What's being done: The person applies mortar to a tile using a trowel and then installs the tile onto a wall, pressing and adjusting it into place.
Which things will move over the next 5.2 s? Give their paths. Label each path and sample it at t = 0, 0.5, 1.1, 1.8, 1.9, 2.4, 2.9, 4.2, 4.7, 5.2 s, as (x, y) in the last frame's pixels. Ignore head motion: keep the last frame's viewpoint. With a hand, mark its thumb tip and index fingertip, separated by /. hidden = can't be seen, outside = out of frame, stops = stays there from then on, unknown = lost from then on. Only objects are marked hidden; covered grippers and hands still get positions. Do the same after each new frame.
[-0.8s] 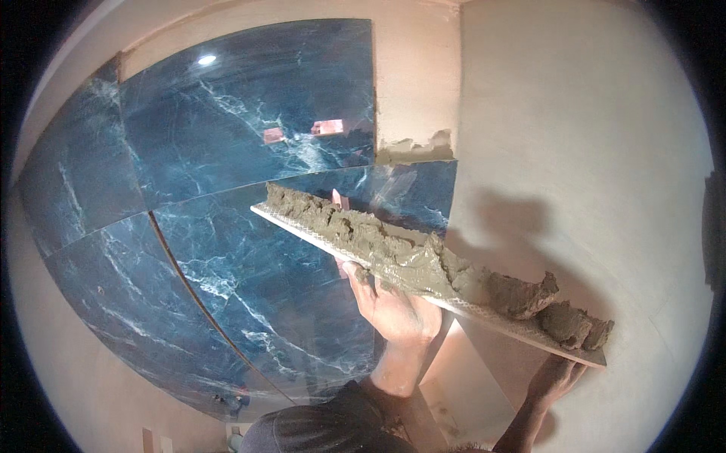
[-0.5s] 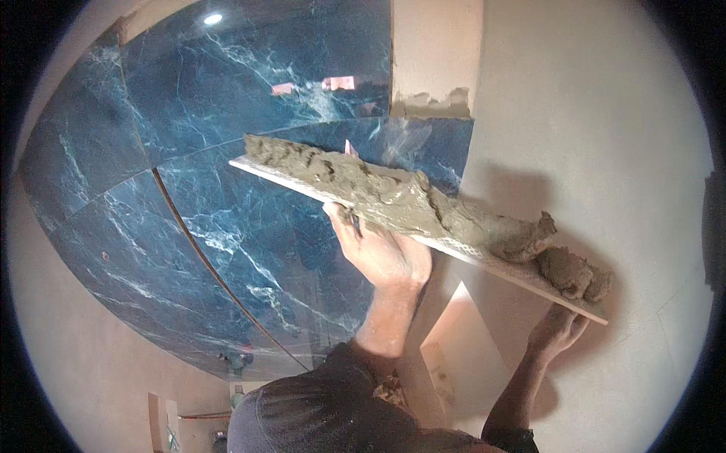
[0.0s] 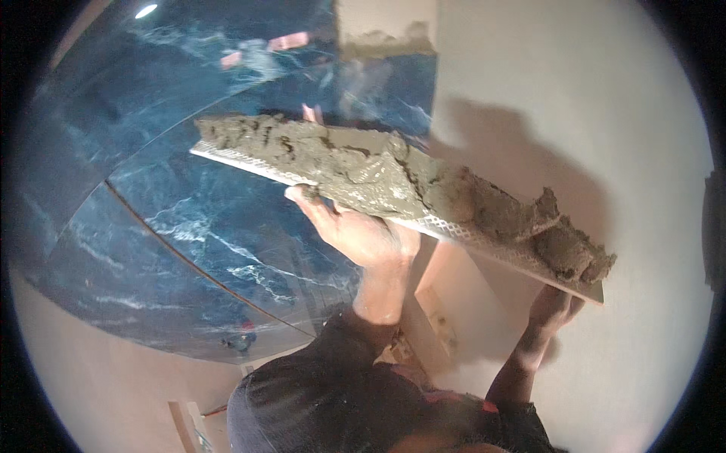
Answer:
long narrow mortar-covered tile: (403, 195) (467, 296) (534, 413) (509, 438) (509, 448) outside outside (422, 437) (419, 434) (416, 429)
trowel with wooden handle: hidden hidden outside hidden hidden hidden (389, 447) outside outside (390, 445)
left hand: (288, 188)/(315, 122) (305, 200)/(384, 134) (504, 278)/(616, 291) (565, 397)/(600, 411) (563, 406)/(587, 428) (540, 448)/outside outside (443, 442)/(420, 452) stops
right hand: (569, 280)/(583, 261) (542, 418)/(571, 401) outside outside outside (318, 445)/(328, 452) (363, 446)/outside outside outside outside

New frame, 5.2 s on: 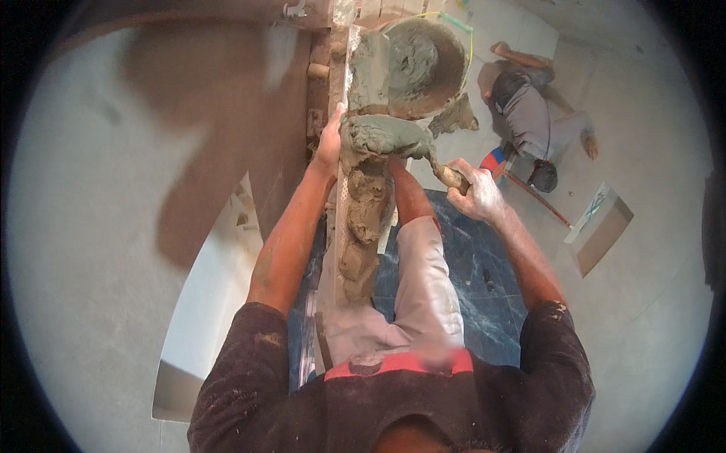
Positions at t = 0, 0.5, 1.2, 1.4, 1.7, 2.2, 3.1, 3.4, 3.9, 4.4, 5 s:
long narrow mortar-covered tile: (363, 159) (364, 158) (362, 156) (360, 158) (363, 157) (361, 160) (362, 160) (359, 158) (358, 159) (361, 162) (376, 149)
trowel with wooden handle: (411, 142) (414, 185) (442, 93) (442, 105) (407, 184) (409, 224) (423, 261) (443, 206) (438, 104) (421, 109) hidden
left hand: (341, 104)/(375, 109) (344, 106)/(380, 110) (338, 102)/(375, 104) (336, 104)/(375, 105) (333, 102)/(365, 100) (334, 105)/(367, 103) (329, 102)/(361, 99) (329, 102)/(365, 99) (323, 101)/(355, 96) (328, 99)/(363, 96) (321, 93)/(359, 84)
right hand: (456, 190)/(451, 169) (455, 228)/(449, 209) (456, 147)/(466, 133) (450, 166)/(461, 148) (442, 235)/(439, 211) (453, 260)/(442, 236) (470, 296)/(459, 273) (482, 263)/(479, 235) (452, 153)/(458, 133) (436, 132)/(450, 125) (432, 245)/(428, 231)

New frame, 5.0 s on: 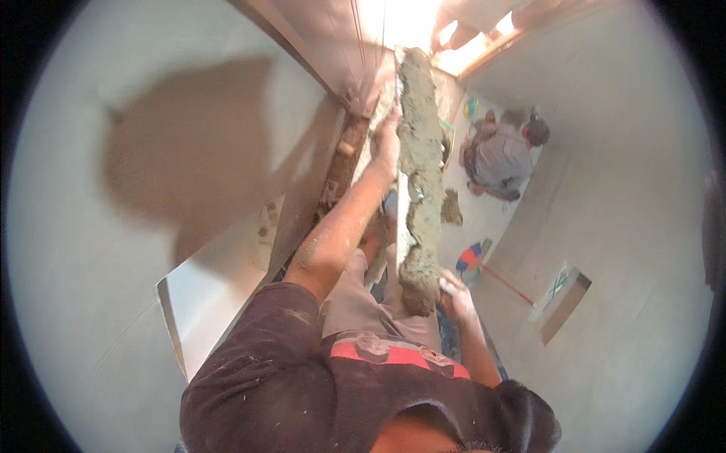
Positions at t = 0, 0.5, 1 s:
long narrow mortar-covered tile: (420, 176) (438, 143) (370, 76)
left hand: (399, 107)/(426, 115) (389, 92)/(432, 89) (298, 126)/(316, 82)
right hand: (443, 281)/(437, 270) (464, 272)/(458, 245) (427, 149)/(416, 125)

